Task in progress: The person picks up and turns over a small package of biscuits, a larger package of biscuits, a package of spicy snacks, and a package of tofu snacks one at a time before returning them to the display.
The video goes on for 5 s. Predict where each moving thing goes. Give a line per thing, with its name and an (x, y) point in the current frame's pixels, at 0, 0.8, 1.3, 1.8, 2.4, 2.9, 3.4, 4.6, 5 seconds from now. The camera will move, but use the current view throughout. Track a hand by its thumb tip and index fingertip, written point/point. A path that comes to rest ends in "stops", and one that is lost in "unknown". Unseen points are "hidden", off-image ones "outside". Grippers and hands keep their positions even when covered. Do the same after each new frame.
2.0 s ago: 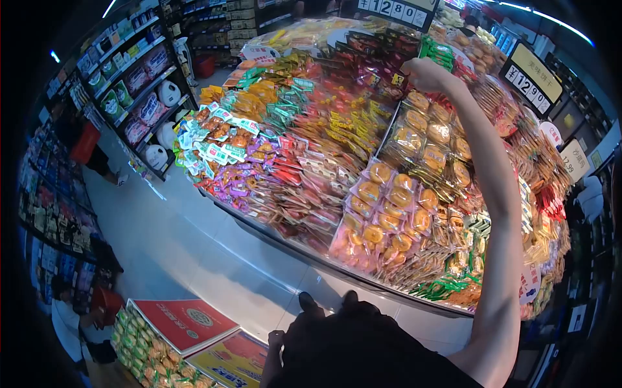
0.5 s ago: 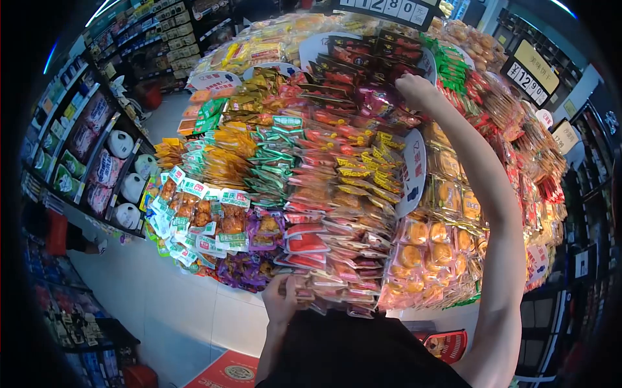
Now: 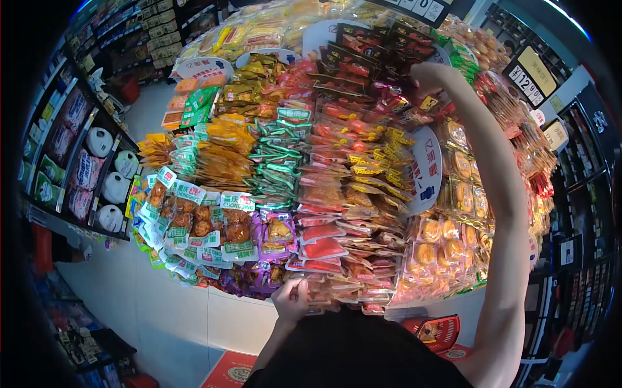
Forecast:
dark brown and red spicy snack pouch: (358, 39) (355, 38) (376, 112) (370, 237) (362, 231) (366, 230) (367, 232) (381, 248) (380, 247)
left hand: (304, 282)/(305, 281) (302, 280)/(303, 281) (312, 237)/(302, 213) (361, 235)/(356, 217) (373, 250)/(362, 233) (374, 244)/(366, 233) (367, 243)/(356, 231) (384, 257)/(378, 242) (385, 257)/(380, 245)
right hand: (425, 97)/(424, 86) (375, 44)/(374, 37) (415, 98)/(414, 101) (402, 242)/(398, 220) (385, 255)/(382, 249) (381, 257)/(383, 249) (381, 267)/(382, 248) (393, 257)/(395, 243) (392, 255)/(392, 241)

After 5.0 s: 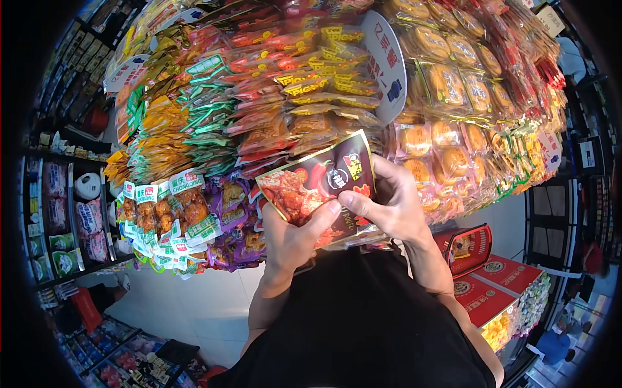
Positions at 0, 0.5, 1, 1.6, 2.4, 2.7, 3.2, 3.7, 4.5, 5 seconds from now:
dark brown and red spicy snack pouch: (321, 189) (327, 193) (328, 199) (325, 199) (326, 205) (327, 206) (316, 194) (326, 186) (317, 187) (314, 190)
left hand: (335, 202)/(325, 184) (332, 204)/(326, 187) (332, 205)/(324, 195) (329, 201)/(324, 192) (332, 210)/(326, 190) (334, 211)/(328, 188) (322, 196)/(317, 184) (322, 199)/(324, 194) (304, 190)/(307, 186) (303, 191)/(305, 186)
right hand: (343, 197)/(341, 174) (347, 198)/(345, 182) (346, 202)/(347, 188) (341, 198)/(342, 184) (348, 192)/(346, 188) (350, 193)/(348, 186) (343, 210)/(339, 184) (350, 196)/(348, 174) (341, 194)/(340, 176) (339, 197)/(337, 181)

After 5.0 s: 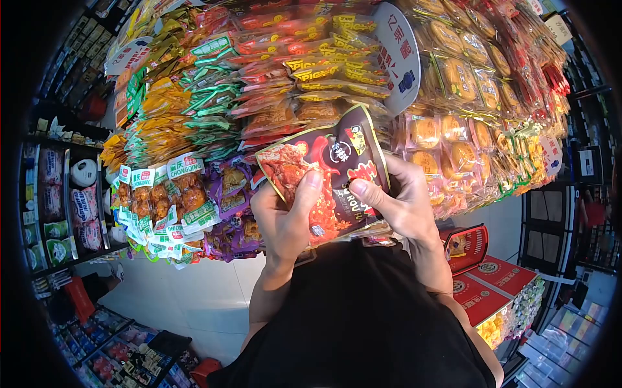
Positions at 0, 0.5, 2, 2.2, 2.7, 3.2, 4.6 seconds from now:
dark brown and red spicy snack pouch: (326, 175) (334, 164) (323, 161) (323, 159) (322, 158) (343, 163) outside
left hand: (313, 175)/(316, 171) (339, 191)/(336, 173) (308, 181)/(313, 177) (326, 186)/(325, 175) (335, 191)/(328, 168) (307, 163)/(265, 126) (267, 189)/(251, 194)
right hand: (352, 183)/(349, 167) (363, 174)/(358, 156) (353, 200)/(343, 185) (348, 188)/(346, 174) (355, 182)/(343, 179) (367, 195)/(371, 175) outside

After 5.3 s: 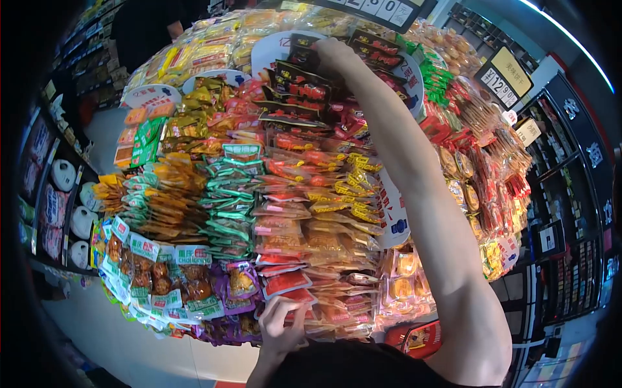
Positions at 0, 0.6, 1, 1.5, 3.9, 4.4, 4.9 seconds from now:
dark brown and red spicy snack pouch: (306, 50) (308, 47) (318, 45) (318, 45) hidden hidden hidden
red shopping basket: (416, 338) (416, 338) (416, 338) (416, 338) (459, 344) (467, 330) (471, 325)
left hand: (304, 306)/(298, 305) (305, 307)/(301, 307) (331, 349)/(333, 350) (365, 379)/(372, 374) outside (389, 378)/(387, 376) (394, 371)/(392, 367)
right hand: (320, 59)/(319, 52) (321, 55)/(318, 50) (370, 69)/(372, 58) (488, 234)/(490, 229) (426, 349)/(423, 351) (449, 332)/(447, 334) (497, 302)/(495, 300)

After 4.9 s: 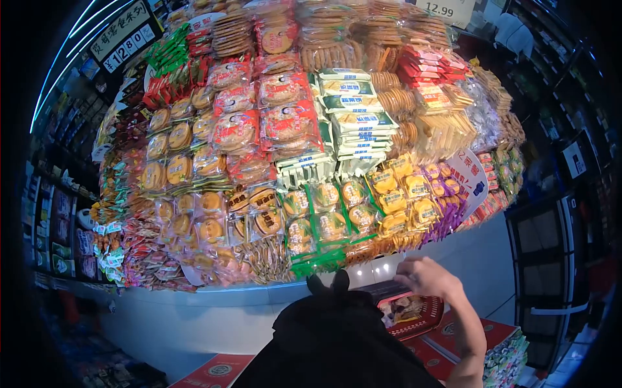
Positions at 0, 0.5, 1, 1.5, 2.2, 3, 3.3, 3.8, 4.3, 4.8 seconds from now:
left hand: (274, 344)/(278, 340) (282, 344)/(283, 338) (280, 352)/(279, 345) (235, 283)/(229, 273) (240, 248)/(242, 232) (317, 343)/(319, 343) (318, 346)/(319, 347) (195, 340)/(198, 340) (182, 314)/(184, 314) (130, 274)/(132, 278)
right hand: (398, 278)/(401, 273) (295, 139)/(294, 115) (262, 239)/(246, 218) (262, 214)/(254, 201) (270, 224)/(257, 211) (248, 247)/(230, 231) (237, 245)/(220, 225) (138, 271)/(124, 258) (138, 249)/(124, 230) (142, 246)/(125, 226)

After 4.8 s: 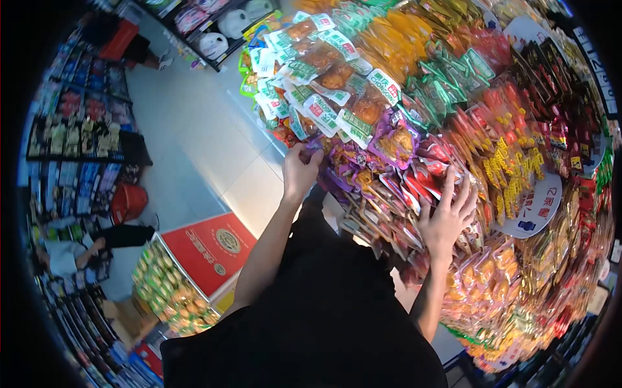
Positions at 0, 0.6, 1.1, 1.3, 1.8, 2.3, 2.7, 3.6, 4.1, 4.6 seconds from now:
small purple tofu snack packet: (311, 151) (325, 178) (386, 215) (398, 233) (396, 234) (378, 229) (379, 222) (383, 225) (378, 224) (374, 224)
left hand: (320, 153)/(311, 153) (306, 177)/(308, 171) (374, 211)/(364, 216) (380, 242)/(368, 228) (378, 247)/(354, 222) (365, 222)/(362, 224) (372, 211)/(369, 219) (353, 231)/(351, 222) (350, 226)/(343, 217) (358, 230)/(363, 207)
right hand: (428, 201)/(453, 168) (353, 180)/(368, 163) (394, 214)/(395, 211) (393, 234)/(391, 229) (382, 242)/(388, 226) (376, 235)/(372, 219) (379, 228)/(378, 212) (383, 235)/(382, 224) (377, 232)/(382, 219) (369, 234)/(374, 223)

